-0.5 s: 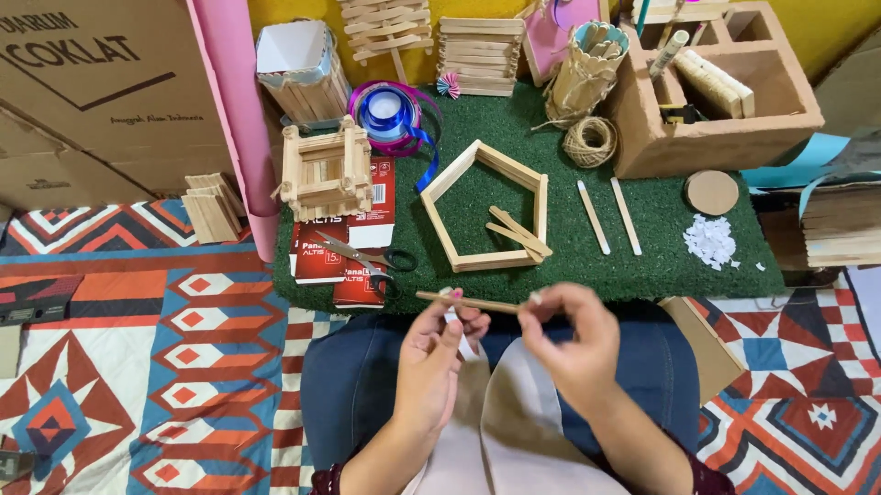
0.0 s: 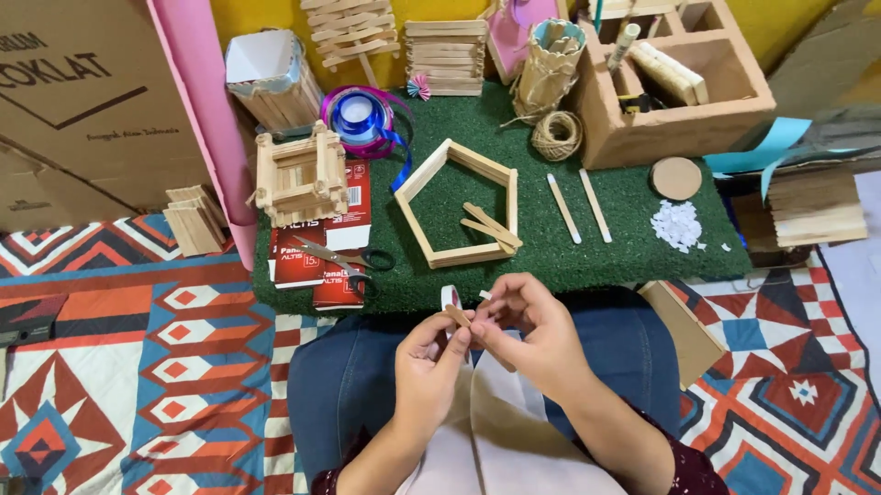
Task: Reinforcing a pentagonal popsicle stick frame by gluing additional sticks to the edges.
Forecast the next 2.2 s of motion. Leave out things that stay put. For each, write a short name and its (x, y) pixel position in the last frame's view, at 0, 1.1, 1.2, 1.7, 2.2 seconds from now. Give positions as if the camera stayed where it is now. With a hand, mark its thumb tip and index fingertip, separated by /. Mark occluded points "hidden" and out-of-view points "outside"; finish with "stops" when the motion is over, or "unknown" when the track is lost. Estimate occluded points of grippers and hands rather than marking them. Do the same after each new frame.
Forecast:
wooden popsicle stick: (458, 316) (501, 352) (500, 354) (505, 385) (494, 384)
white tape roll: (450, 300) (483, 311) (495, 320) (483, 324) (471, 327)
small white piece of tape: (485, 294) hidden hidden (503, 303) (515, 335)
left hand: (466, 336)/(468, 317) (485, 331)/(490, 332) (492, 334)/(494, 337) (494, 354)/(520, 341) (504, 356)/(509, 349)
right hand: (479, 331)/(490, 297) (699, 211)/(712, 199) (678, 219)/(690, 207) (511, 339)/(513, 308) (528, 338)/(528, 334)

